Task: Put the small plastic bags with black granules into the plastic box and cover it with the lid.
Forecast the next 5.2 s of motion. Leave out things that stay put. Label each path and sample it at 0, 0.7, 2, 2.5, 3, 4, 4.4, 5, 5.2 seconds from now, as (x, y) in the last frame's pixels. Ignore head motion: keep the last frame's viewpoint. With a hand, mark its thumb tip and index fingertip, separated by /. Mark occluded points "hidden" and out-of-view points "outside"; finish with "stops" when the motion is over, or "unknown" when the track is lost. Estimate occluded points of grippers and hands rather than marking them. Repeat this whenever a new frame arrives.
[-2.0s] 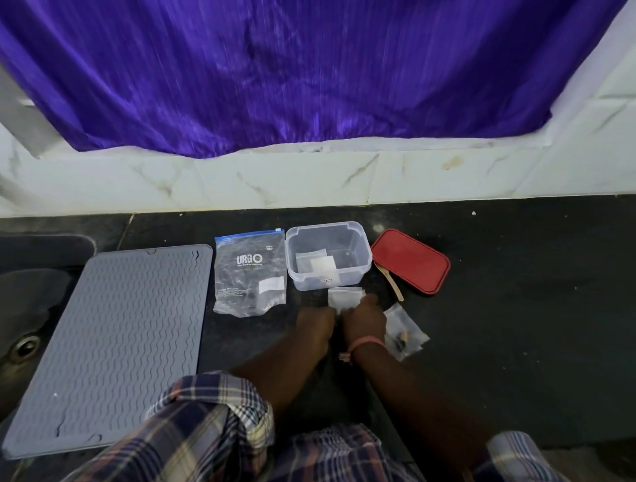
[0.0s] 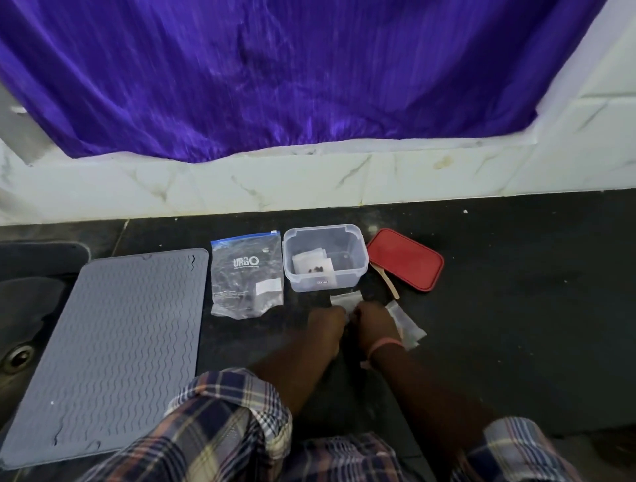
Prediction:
small plastic bag with granules: (347, 303) (348, 258) (335, 261) (345, 262) (345, 262) hidden hidden hidden hidden
small plastic bag with granules: (405, 323) (405, 323) hidden (387, 316) (395, 298) (328, 254) (329, 259) (341, 262) (341, 262)
left hand: (342, 310)/(342, 315) (337, 260)/(337, 264) (292, 265)/(281, 270) (324, 296)/(317, 298) (342, 294)/(344, 304) (292, 273)/(285, 264) (294, 273)/(286, 264) (313, 300)/(311, 310) (313, 304)/(313, 312)
right hand: (356, 318)/(357, 317) (369, 263)/(364, 278) (345, 234)/(347, 238) (393, 325)/(407, 314) (394, 303)/(395, 302) (342, 241)/(342, 238) (332, 263)/(340, 255) (372, 329)/(399, 312) (373, 331)/(382, 331)

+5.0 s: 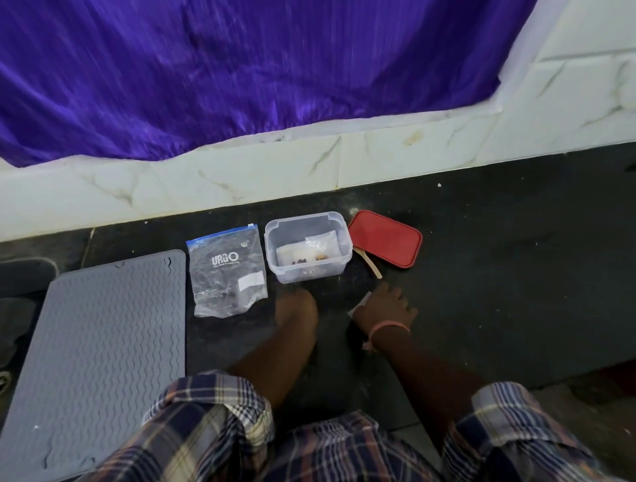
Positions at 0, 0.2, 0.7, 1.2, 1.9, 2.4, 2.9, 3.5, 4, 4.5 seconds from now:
small plastic bag with black granules: (361, 308) (358, 325) (320, 238) (286, 248) (322, 246) (322, 246) hidden hidden hidden hidden
red plastic lid: (385, 238) (385, 238) (385, 238) (385, 238) (386, 230) (351, 167) (301, 237) stops
left hand: (297, 290)/(296, 299) (296, 293)/(298, 301) (277, 251)/(268, 243) (269, 256)/(263, 239) (274, 252)/(261, 241) (266, 238)/(264, 232) (264, 235)/(254, 228) (271, 236)/(262, 221) (273, 232)/(267, 218) (263, 218)/(265, 226)
right hand: (357, 311)/(383, 291) (359, 313)/(368, 311) (326, 224)/(331, 225) (293, 236)/(301, 230) (394, 252)/(389, 247) (379, 180)/(376, 178) (343, 224)/(359, 217) (341, 235)/(343, 233) (338, 217)/(343, 221) (338, 203)/(335, 224)

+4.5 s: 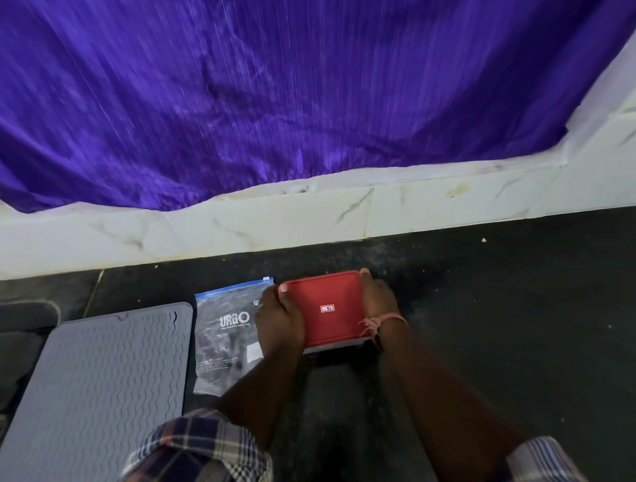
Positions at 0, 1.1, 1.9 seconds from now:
small wooden spoon: hidden (389, 330) (320, 306)
left hand: (279, 287)/(281, 289) (266, 282)/(276, 296) (255, 325)/(261, 326)
right hand: (366, 267)/(361, 287) (397, 311)/(399, 328) (328, 317)/(318, 319)

